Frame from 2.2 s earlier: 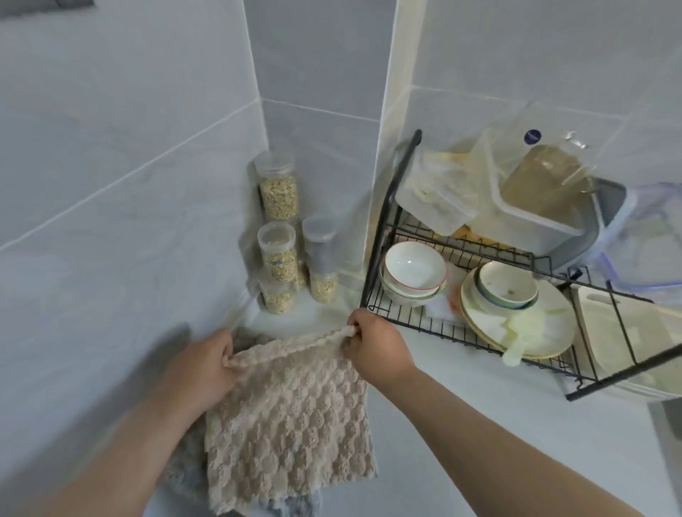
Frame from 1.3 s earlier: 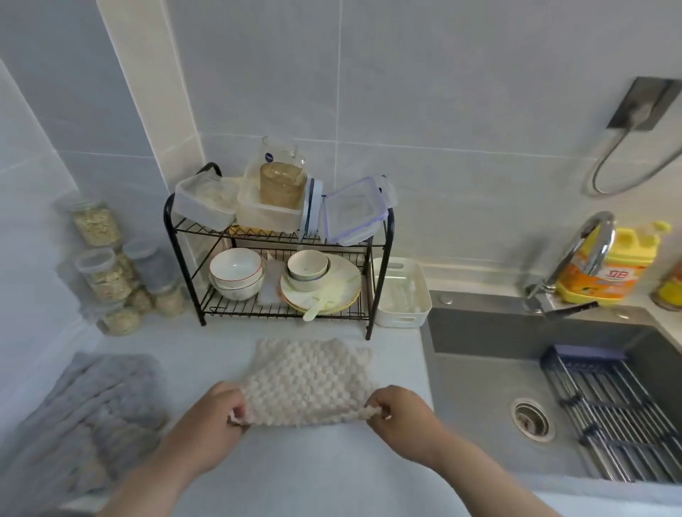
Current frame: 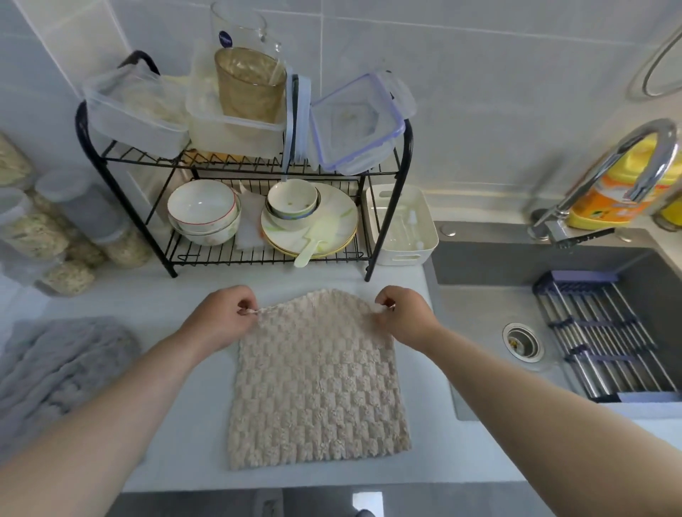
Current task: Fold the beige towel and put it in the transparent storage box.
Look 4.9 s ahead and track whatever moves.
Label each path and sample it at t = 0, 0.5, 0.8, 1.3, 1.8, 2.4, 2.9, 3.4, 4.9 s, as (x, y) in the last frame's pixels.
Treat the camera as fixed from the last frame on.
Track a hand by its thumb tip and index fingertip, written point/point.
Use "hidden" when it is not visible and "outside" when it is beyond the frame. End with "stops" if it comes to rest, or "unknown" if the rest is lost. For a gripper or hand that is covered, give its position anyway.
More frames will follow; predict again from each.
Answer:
beige textured towel: (318, 381) (331, 416) (333, 426) (344, 418) (336, 388) (328, 386) (341, 392) (325, 387) outside
left hand: (251, 316)/(252, 317) (235, 460)/(243, 465) (273, 461)/(261, 459) (341, 455)/(332, 373) (246, 413)/(232, 375) (251, 410)/(234, 368) (326, 388)/(330, 361) (289, 383)/(305, 377) outside
right hand: (374, 314)/(378, 308) (416, 442)/(420, 444) (398, 454)/(407, 456) (399, 408)/(402, 407) (347, 353)/(352, 335) (346, 393)/(358, 399) (369, 374)/(366, 349) (366, 386)/(352, 363) outside

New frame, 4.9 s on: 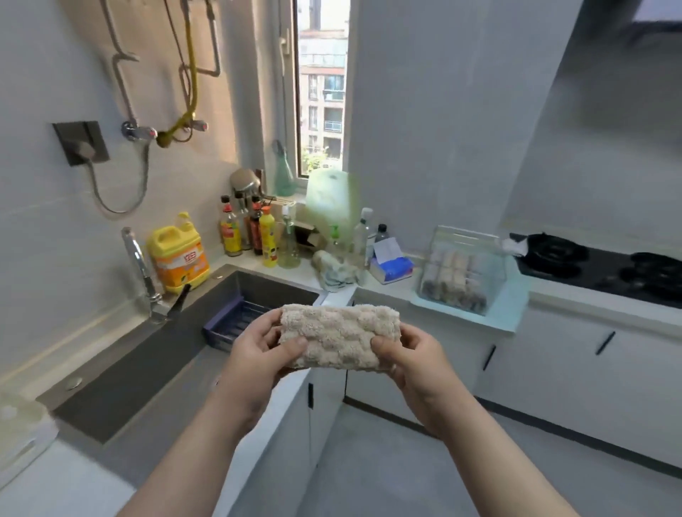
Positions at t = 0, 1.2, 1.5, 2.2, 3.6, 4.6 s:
beige textured towel: (340, 337) (498, 228) (523, 232) (483, 236) (478, 263) (479, 257)
left hand: (303, 344)/(301, 313) (487, 240)/(482, 230) (495, 249)/(499, 250) (478, 266)/(474, 270) (465, 265)/(473, 263) (463, 260)/(463, 254)
right hand: (373, 347)/(366, 329) (509, 231)/(504, 232) (538, 228)/(541, 224) (497, 235)/(495, 228) (477, 261)/(482, 259) (478, 262)/(477, 260)

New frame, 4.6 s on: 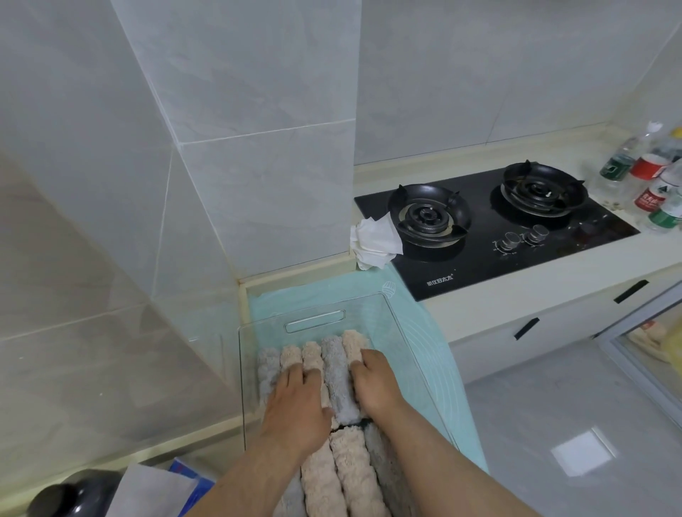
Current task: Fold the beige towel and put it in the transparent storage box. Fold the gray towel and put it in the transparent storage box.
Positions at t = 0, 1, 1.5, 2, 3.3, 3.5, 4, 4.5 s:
beige textured towel: (355, 357) (380, 383) (380, 383) (380, 383) hidden hidden hidden hidden
left hand: (331, 399)/(319, 363) (281, 347)/(288, 340) outside unknown
right hand: (356, 366)/(356, 373) (380, 302)/(368, 294) (455, 472)/(427, 447) unknown

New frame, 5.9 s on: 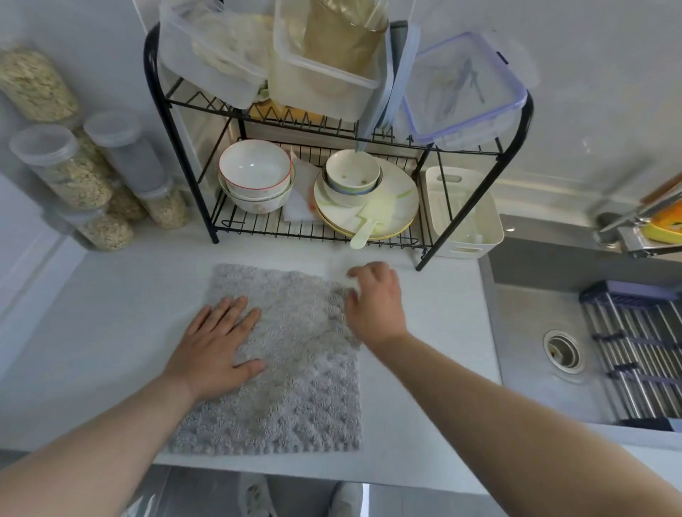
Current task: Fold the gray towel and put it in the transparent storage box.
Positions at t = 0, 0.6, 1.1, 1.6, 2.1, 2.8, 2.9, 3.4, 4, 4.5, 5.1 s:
gray textured towel: (277, 360) (346, 355) (347, 359) (351, 385) (351, 399) (360, 404) (364, 406) (415, 360) (367, 355) (369, 355) (383, 371)
left hand: (266, 356)/(256, 302) (329, 307)/(315, 286) (301, 280)/(304, 277) (255, 415)/(277, 404) (272, 442)/(275, 446) (356, 432)/(352, 370) (365, 433)/(356, 356) (409, 385)/(400, 322) (285, 352)/(281, 324) (287, 350)/(281, 321) (371, 364)/(373, 345)
right hand: (355, 293)/(348, 280) (408, 298)/(408, 284) (417, 299)/(413, 284) (432, 422)/(411, 408) (421, 451)/(422, 448) (434, 400)/(450, 382) (433, 396)/(435, 393) (481, 341)/(476, 332) (337, 348)/(349, 315) (401, 360)/(410, 360) (426, 331)/(408, 346)

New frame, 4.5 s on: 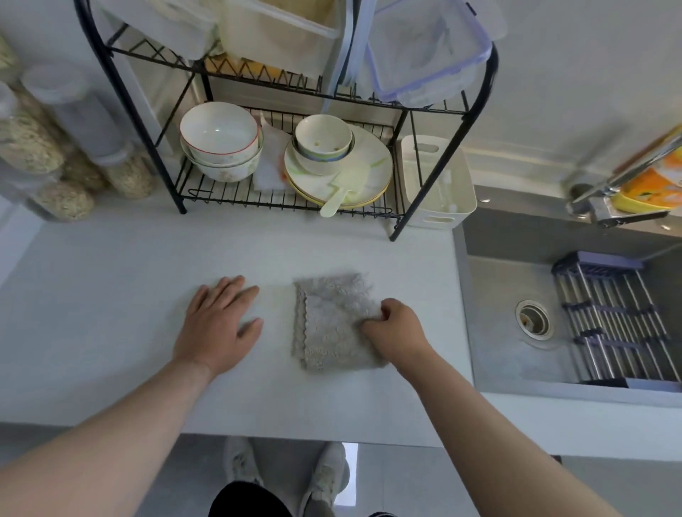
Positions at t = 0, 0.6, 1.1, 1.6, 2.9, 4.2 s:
gray textured towel: (338, 322) (355, 346) (334, 340) (288, 324) hidden hidden
left hand: (257, 319)/(252, 291) (333, 327)/(338, 311) (287, 340)/(300, 312) (266, 326)/(273, 300) outside outside
right hand: (369, 327)/(378, 326) (389, 295)/(374, 311) (371, 345)/(353, 315) (321, 326)/(332, 315) unknown

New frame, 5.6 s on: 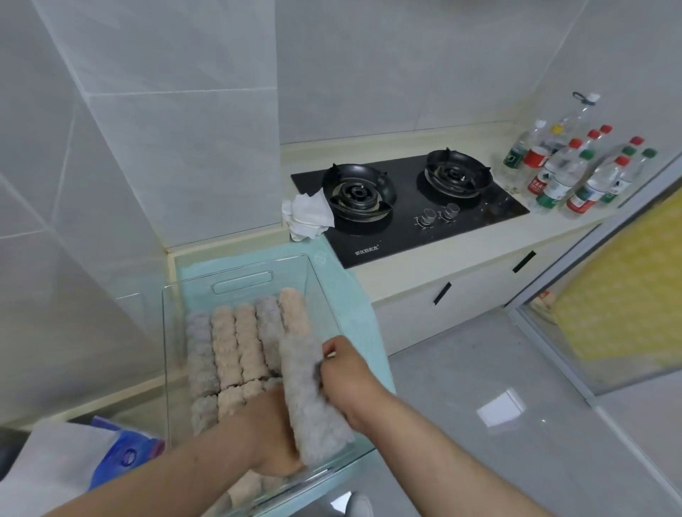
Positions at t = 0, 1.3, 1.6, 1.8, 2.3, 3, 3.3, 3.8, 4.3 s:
gray textured towel: (311, 400) hidden (314, 413) (320, 419) stops
left hand: (314, 438)/(307, 433) (304, 452)/(300, 430) (309, 449)/(305, 426) (301, 444)/(289, 431) (223, 458)/(235, 443) (253, 480)/(272, 445) (252, 448)/(254, 433) (252, 405)/(252, 400) (241, 462)/(262, 425)

